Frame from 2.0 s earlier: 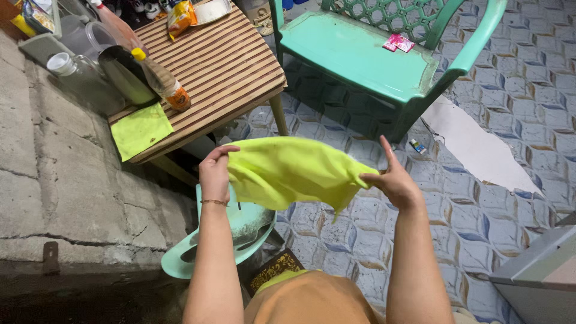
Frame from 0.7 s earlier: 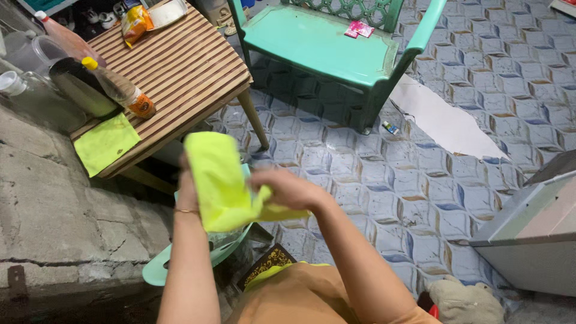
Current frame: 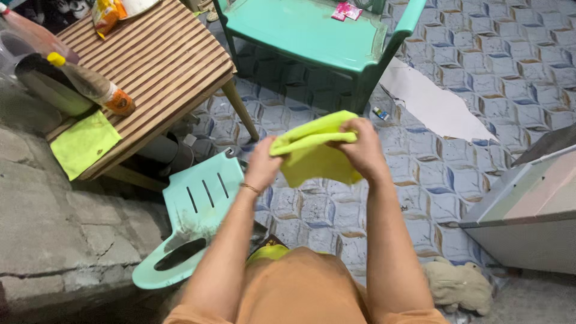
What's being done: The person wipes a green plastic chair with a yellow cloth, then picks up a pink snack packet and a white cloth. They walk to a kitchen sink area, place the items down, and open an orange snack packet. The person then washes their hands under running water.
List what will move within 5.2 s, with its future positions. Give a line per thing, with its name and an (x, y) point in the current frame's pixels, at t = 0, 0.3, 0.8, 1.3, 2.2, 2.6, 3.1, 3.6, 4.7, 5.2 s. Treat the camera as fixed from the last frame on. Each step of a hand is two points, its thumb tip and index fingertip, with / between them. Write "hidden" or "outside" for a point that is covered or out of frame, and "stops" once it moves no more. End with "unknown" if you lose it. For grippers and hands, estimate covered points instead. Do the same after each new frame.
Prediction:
yellow cleaning cloth: (317, 151) (335, 145) (325, 87) (316, 51) (365, 27) (363, 36) (360, 47) (320, 44) (369, 37) (369, 19)
left hand: (286, 152)/(279, 138) (314, 130)/(321, 130) (322, 67)/(332, 70) (303, 35)/(315, 41) (375, 39)/(366, 37) (378, 41)/(366, 33) (371, 59)/(372, 47) (321, 56)/(325, 44) (376, 42)/(377, 30) (377, 26)/(379, 17)
right hand: (330, 144)/(344, 132) (348, 122)/(365, 119) (359, 64)/(372, 61) (366, 53)/(366, 59) (409, 27)/(409, 28) (394, 16)/(392, 14) (392, 18)/(391, 15) (392, 16)/(391, 16) stops

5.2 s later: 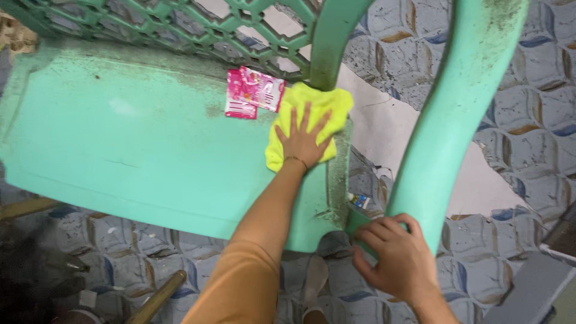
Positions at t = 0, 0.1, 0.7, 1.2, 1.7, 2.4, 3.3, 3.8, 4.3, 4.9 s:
yellow cleaning cloth: (308, 121) (308, 128) (202, 145) (199, 140) (206, 138) (184, 97) (186, 164) (41, 166) (57, 158) outside
pink Calla packets: (254, 92) (254, 92) (254, 92) (238, 94) (311, 141) (307, 144) (308, 142) (215, 95) (203, 96) (205, 96)
left hand: (329, 142)/(328, 114) (320, 152)/(325, 123) (221, 159)/(207, 133) (220, 153)/(204, 128) (227, 132)/(217, 117) (199, 121)/(193, 91) (194, 189)/(198, 167) (70, 158)/(60, 158) (83, 132)/(62, 132) outside
right hand: (356, 248)/(359, 237) (355, 245)/(359, 234) (288, 175)/(294, 163) (248, 103)/(263, 107) (324, 150)/(331, 150) (323, 152)/(329, 151) (321, 148)/(327, 145) (229, 103)/(237, 101) (215, 98)/(225, 99) (215, 98)/(226, 100)

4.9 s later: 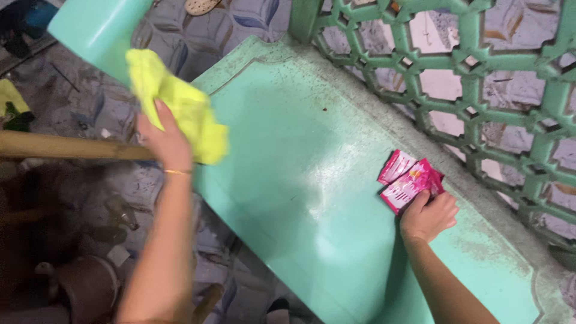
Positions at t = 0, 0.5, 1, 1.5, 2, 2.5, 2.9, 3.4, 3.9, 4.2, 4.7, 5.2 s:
yellow cleaning cloth: (180, 106) (272, 79) (345, 142) (337, 240) outside outside (405, 279) (488, 265) outside outside outside outside
pink Calla packets: (409, 181) (404, 182) (405, 180) (453, 229) outside outside outside outside outside outside outside outside
left hand: (152, 109)/(154, 106) (301, 89)/(281, 77) (355, 164)/(346, 155) (348, 269)/(342, 257) outside outside/(394, 301) (391, 274)/(395, 247) (499, 288)/(514, 267) outside outside outside outside
right hand: (422, 191)/(432, 198) (419, 191)/(428, 197) (421, 190)/(430, 194) (473, 239)/(478, 230) outside outside outside outside outside outside outside outside

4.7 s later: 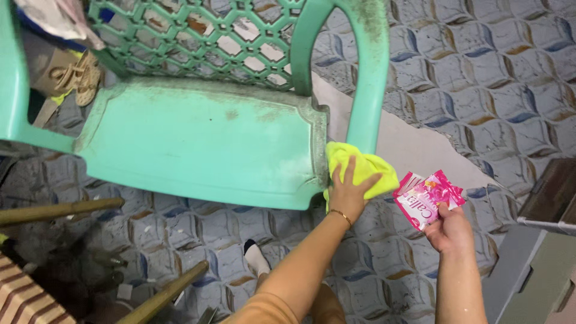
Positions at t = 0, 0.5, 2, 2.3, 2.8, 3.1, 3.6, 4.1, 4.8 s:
yellow cleaning cloth: (360, 171) (306, 207) (232, 127) (275, 129) (137, 174) (93, 217) (68, 213) (18, 255) outside
pink Calla packets: (428, 198) (405, 185) (297, 153) (301, 145) (267, 151) (233, 155) (150, 148) (13, 193) outside
left hand: (367, 199)/(381, 175) (314, 214)/(325, 206) (242, 140)/(230, 131) (266, 141)/(277, 134) (142, 177)/(136, 165) (100, 227)/(96, 215) (39, 210)/(39, 191) outside/(9, 201) outside
right hand: (442, 201)/(440, 187) (421, 188)/(419, 176) (307, 153)/(305, 143) (310, 146)/(307, 137) (275, 152)/(273, 142) (242, 152)/(239, 144) (158, 140)/(155, 136) (29, 171)/(36, 168) (28, 75)/(36, 79)

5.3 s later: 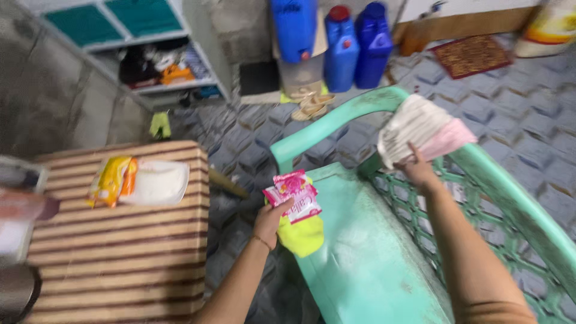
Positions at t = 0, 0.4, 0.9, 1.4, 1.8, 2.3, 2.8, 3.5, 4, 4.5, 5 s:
yellow cleaning cloth: (301, 232) (283, 219) (261, 234) (224, 278) outside outside outside outside outside outside outside
pink Calla packets: (293, 195) (269, 187) (241, 205) (195, 249) outside outside outside outside outside outside hidden
white and pink cloth: (421, 132) (421, 129) (416, 134) (358, 190) (226, 303) outside outside outside outside outside outside
left hand: (292, 202)/(293, 197) (267, 192)/(267, 188) (240, 210)/(241, 206) (193, 257)/(195, 249) outside outside outside outside outside outside unknown
right hand: (395, 167)/(409, 145) (407, 137)/(426, 124) (430, 133)/(436, 130) (383, 186)/(386, 177) (245, 287)/(243, 271) outside outside outside unknown

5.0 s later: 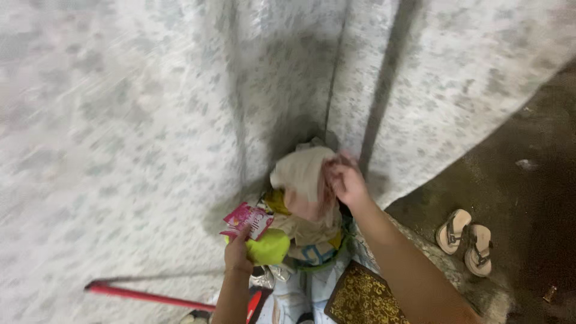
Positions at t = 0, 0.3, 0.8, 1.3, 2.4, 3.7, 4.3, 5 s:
yellow cleaning cloth: (267, 247) (277, 241) (316, 238) (403, 294) outside hidden hidden outside
pink Calla packets: (248, 221) (261, 216) (312, 203) (415, 255) outside hidden hidden outside
white and pink cloth: (304, 182) (308, 177) (310, 171) (310, 171) hidden hidden hidden hidden
left hand: (247, 226)/(247, 224) (259, 219)/(259, 218) (307, 208)/(307, 208) (411, 257)/(412, 251) outside unknown
right hand: (336, 168)/(346, 153) (317, 181)/(323, 167) (374, 203)/(372, 195) (501, 314)/(496, 297) outside unknown

